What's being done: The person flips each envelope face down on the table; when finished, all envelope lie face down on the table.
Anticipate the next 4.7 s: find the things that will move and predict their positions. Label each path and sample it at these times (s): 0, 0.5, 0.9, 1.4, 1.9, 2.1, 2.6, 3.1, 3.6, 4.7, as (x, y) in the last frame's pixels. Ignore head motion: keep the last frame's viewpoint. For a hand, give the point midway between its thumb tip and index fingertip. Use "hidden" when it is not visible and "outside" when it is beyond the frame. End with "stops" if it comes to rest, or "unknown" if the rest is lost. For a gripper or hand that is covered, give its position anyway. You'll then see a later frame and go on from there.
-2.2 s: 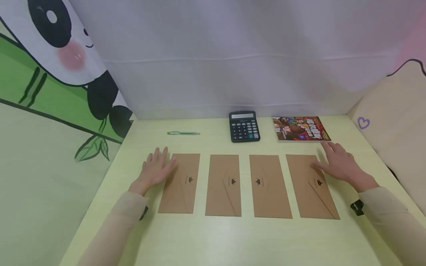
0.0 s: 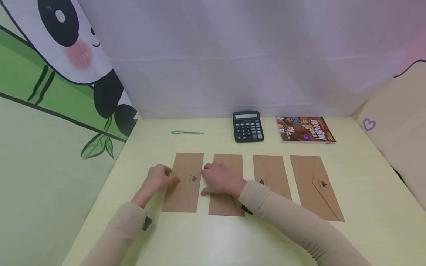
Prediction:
brown paper envelope: (184, 182) (184, 182) (184, 182) (184, 182) (184, 182) (184, 182) (184, 180) (184, 179) (186, 177) (191, 175)
left hand: (169, 175) (169, 175) (170, 177) (170, 178) (168, 176) (169, 176) (166, 174) (167, 169) (172, 164) (187, 170)
right hand: (196, 184) (196, 184) (196, 185) (196, 184) (196, 185) (196, 185) (196, 184) (196, 184) (185, 179) (184, 168)

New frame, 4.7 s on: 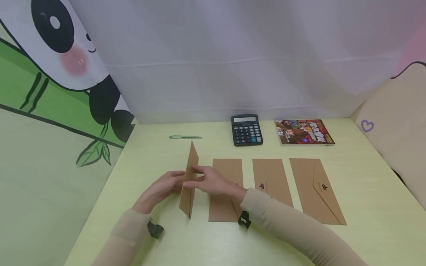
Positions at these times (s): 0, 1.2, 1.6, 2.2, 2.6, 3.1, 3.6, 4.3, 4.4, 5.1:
left hand: (186, 175) (182, 174) (177, 176) (171, 181) (171, 181) (171, 181) (174, 177) (199, 186) (202, 186) (208, 188)
right hand: (182, 173) (188, 167) (193, 172) (195, 182) (197, 189) (198, 189) (200, 186) (225, 178) (228, 178) (237, 179)

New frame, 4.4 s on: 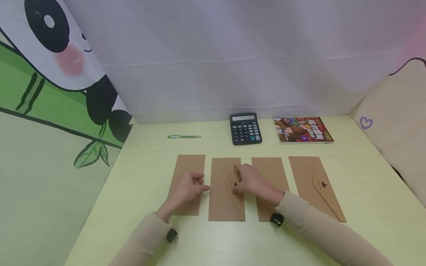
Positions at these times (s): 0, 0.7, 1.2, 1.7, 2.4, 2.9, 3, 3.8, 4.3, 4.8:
brown paper envelope: (226, 188) (226, 188) (226, 188) (226, 188) (228, 186) (229, 183) (230, 183) (228, 181) stops
left hand: (201, 186) (207, 188) (208, 191) (208, 190) (210, 188) (217, 180) (217, 180) (221, 174) (223, 171) (221, 170)
right hand: (227, 177) (236, 178) (233, 177) (233, 177) (235, 174) (236, 169) (236, 169) (227, 177) (224, 178) (221, 177)

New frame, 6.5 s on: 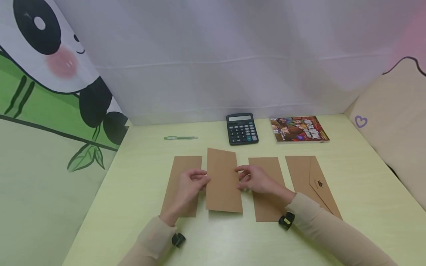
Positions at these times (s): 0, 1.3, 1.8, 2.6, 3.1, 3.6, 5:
left hand: (203, 176) (205, 192) (207, 189) (211, 192) (236, 188) (246, 194) (245, 195)
right hand: (229, 178) (230, 182) (231, 181) (242, 178) (263, 175) (273, 179) (275, 180)

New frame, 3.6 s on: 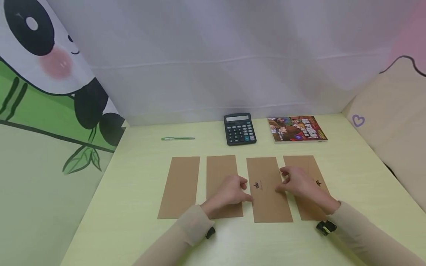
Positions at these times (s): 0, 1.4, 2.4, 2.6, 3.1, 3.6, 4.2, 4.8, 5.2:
brown paper envelope: (268, 189) (267, 189) (271, 183) (271, 182) (272, 182) (269, 181) stops
left hand: (244, 194) (243, 196) (259, 187) (260, 183) (262, 181) (263, 176) (260, 172) (254, 173) (249, 177)
right hand: (271, 179) (273, 180) (277, 171) (274, 172) (267, 182) stops

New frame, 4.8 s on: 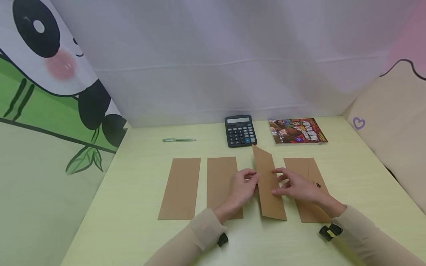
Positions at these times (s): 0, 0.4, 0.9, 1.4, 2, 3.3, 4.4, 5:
left hand: (254, 174) (249, 178) (246, 180) (246, 189) (245, 190) (274, 190) (283, 193) (282, 193)
right hand: (265, 181) (265, 181) (265, 181) (265, 181) (265, 181) (309, 180) (313, 184) (313, 181)

